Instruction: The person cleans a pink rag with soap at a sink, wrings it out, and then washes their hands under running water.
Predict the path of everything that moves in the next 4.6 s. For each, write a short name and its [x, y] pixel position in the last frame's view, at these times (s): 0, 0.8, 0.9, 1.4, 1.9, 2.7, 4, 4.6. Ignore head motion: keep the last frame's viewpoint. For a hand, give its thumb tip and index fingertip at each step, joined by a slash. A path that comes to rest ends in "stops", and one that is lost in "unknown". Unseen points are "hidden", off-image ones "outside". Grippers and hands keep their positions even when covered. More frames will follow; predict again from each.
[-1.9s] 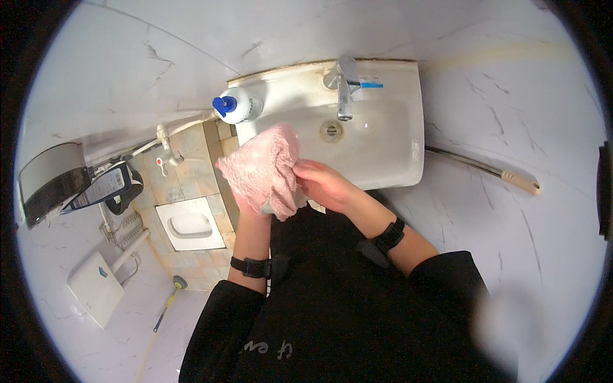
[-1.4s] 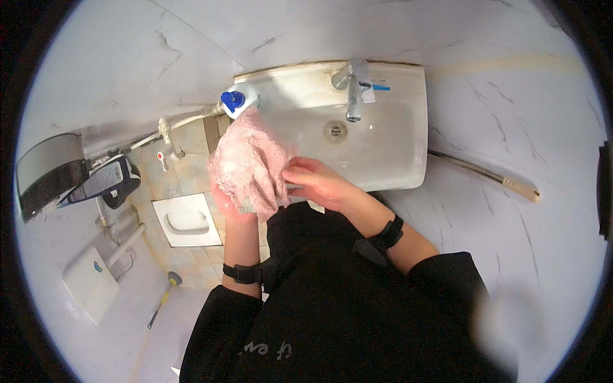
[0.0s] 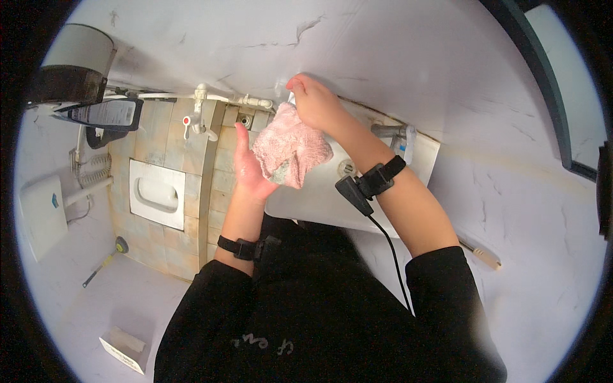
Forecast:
pink and gray rag: [292, 146] [294, 147] [294, 147] [302, 149] [319, 176] [338, 173] [335, 182] [335, 171]
left hand: [235, 124]/[292, 119] [242, 126]/[299, 121] [241, 128]/[298, 122] [249, 122]/[308, 121] [268, 150]/[309, 153] [325, 160]/[348, 157] [316, 165]/[339, 164] [305, 151]/[338, 150]
right hand: [295, 83]/[292, 89] [331, 88]/[321, 90] [356, 106]/[340, 110] [347, 127]/[315, 130] [362, 157]/[352, 151] [346, 171]/[344, 174] [346, 162]/[341, 175] [369, 179]/[341, 162]

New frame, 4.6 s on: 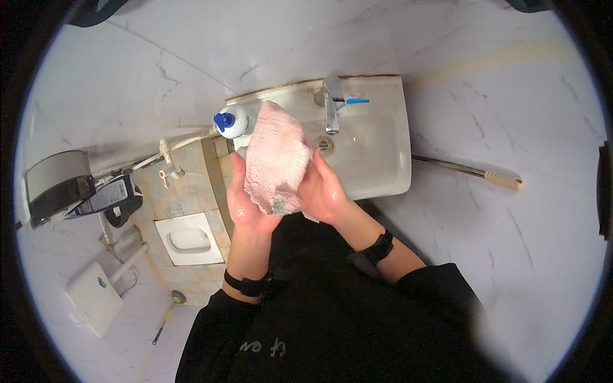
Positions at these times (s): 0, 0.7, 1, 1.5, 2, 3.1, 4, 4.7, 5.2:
pink and gray rag: [276, 158] [274, 172] [267, 173] [283, 183] [287, 175] [195, 186] [283, 159] [251, 164] [247, 177]
left hand: [231, 157]/[267, 139] [213, 171]/[254, 149] [234, 167]/[272, 148] [251, 169]/[285, 148] [261, 172]/[289, 151] [169, 209]/[198, 167] [257, 174]/[291, 145] [229, 147]/[262, 115] [186, 148]/[212, 107]
right hand: [315, 150]/[288, 146] [324, 124]/[299, 122] [267, 163]/[276, 168] [277, 141]/[285, 150] [290, 133]/[291, 149] [209, 284]/[215, 263] [282, 184]/[287, 192] [258, 204]/[265, 193] [291, 175]/[280, 162]

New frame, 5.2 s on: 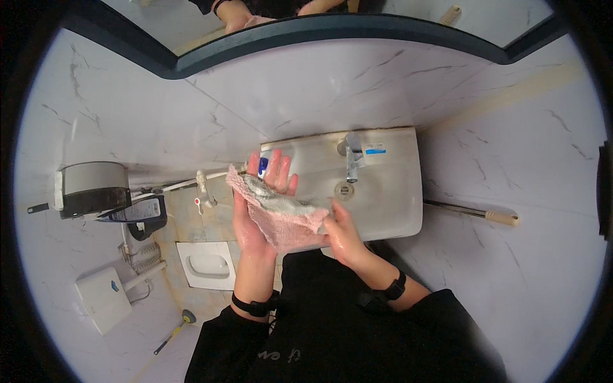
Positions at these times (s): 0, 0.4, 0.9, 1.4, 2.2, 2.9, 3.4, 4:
pink and gray rag: [281, 213] [297, 185] [312, 193] [309, 195] [277, 206] [302, 200] [291, 216] [299, 230]
left hand: [234, 184]/[256, 154] [277, 193]/[300, 174] [299, 208]/[313, 189] [261, 198]/[281, 178] [245, 187]/[263, 162] [289, 186]/[310, 168] [293, 193]/[313, 178] [305, 196]/[324, 190]
right hand: [316, 214]/[308, 203] [292, 204]/[303, 207] [324, 173]/[326, 179] [346, 181]/[345, 180] [299, 220]/[292, 204] [295, 183]/[299, 190] [295, 200]/[302, 203] [304, 200]/[309, 206]

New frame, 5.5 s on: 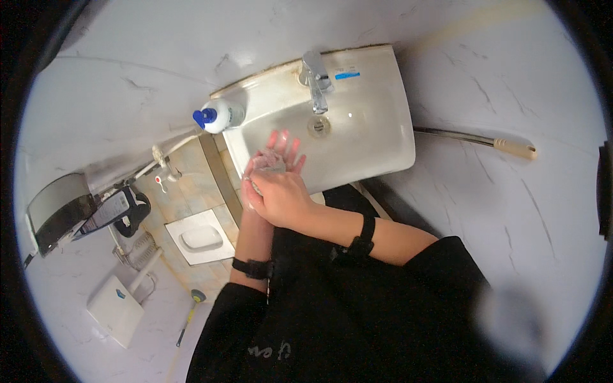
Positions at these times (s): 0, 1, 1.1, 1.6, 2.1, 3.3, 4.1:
pink and gray rag: [265, 169] [281, 176] [294, 169] [266, 170] [265, 166] [283, 176] [294, 162]
left hand: [246, 162]/[282, 137] [275, 150]/[290, 137] [282, 153]/[291, 143] [265, 155]/[286, 140] [258, 152]/[277, 132] [273, 153]/[291, 135] [284, 152]/[301, 139]
right hand: [249, 187]/[255, 180] [278, 145]/[285, 155] [288, 131]/[291, 144] [266, 163]/[274, 157] [262, 167]/[267, 163] [282, 188]/[287, 168] [301, 140]/[308, 142]

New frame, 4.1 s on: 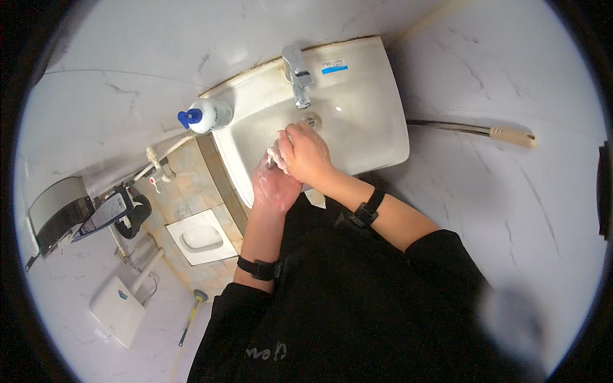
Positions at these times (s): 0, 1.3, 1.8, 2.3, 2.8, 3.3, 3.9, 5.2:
pink and gray rag: [278, 159] [259, 166] [273, 164] [276, 163] [290, 153] [279, 152] [278, 158] [287, 168]
left hand: [267, 149]/[285, 135] [247, 156]/[264, 141] [265, 155]/[282, 143] [262, 161]/[275, 150] [274, 154]/[289, 143] [280, 152]/[295, 147] [255, 150]/[274, 144] [268, 152]/[278, 147]
right hand: [281, 136]/[290, 138] [269, 140]/[277, 137] [277, 144]/[283, 143] [283, 136]/[288, 139] [296, 130]/[300, 138] [290, 137]/[293, 136] [311, 132]/[303, 146] [299, 161]/[297, 144]

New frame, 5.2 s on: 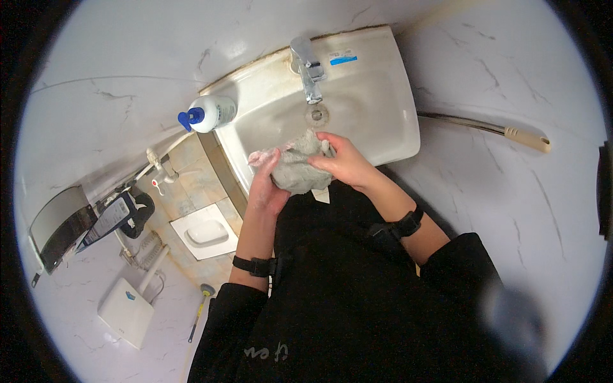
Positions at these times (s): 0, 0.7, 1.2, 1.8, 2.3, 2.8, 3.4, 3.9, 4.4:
pink and gray rag: [298, 166] [297, 175] [297, 178] [298, 165] [287, 160] [298, 161] [307, 163] [304, 157] [302, 159]
left hand: [278, 150]/[287, 143] [274, 146]/[288, 148] [281, 150]/[296, 149] [283, 141]/[298, 138] [265, 140]/[274, 139] [281, 139]/[295, 139] [291, 143]/[306, 144] [291, 142]/[307, 146] [291, 157]/[301, 161]
right hand: [311, 159]/[307, 141] [308, 160]/[302, 154] [298, 143]/[303, 157] [306, 137]/[303, 148] [302, 146]/[308, 149] [300, 138]/[304, 143] [306, 137]/[312, 146] [312, 134]/[314, 139] [302, 140]/[312, 154]

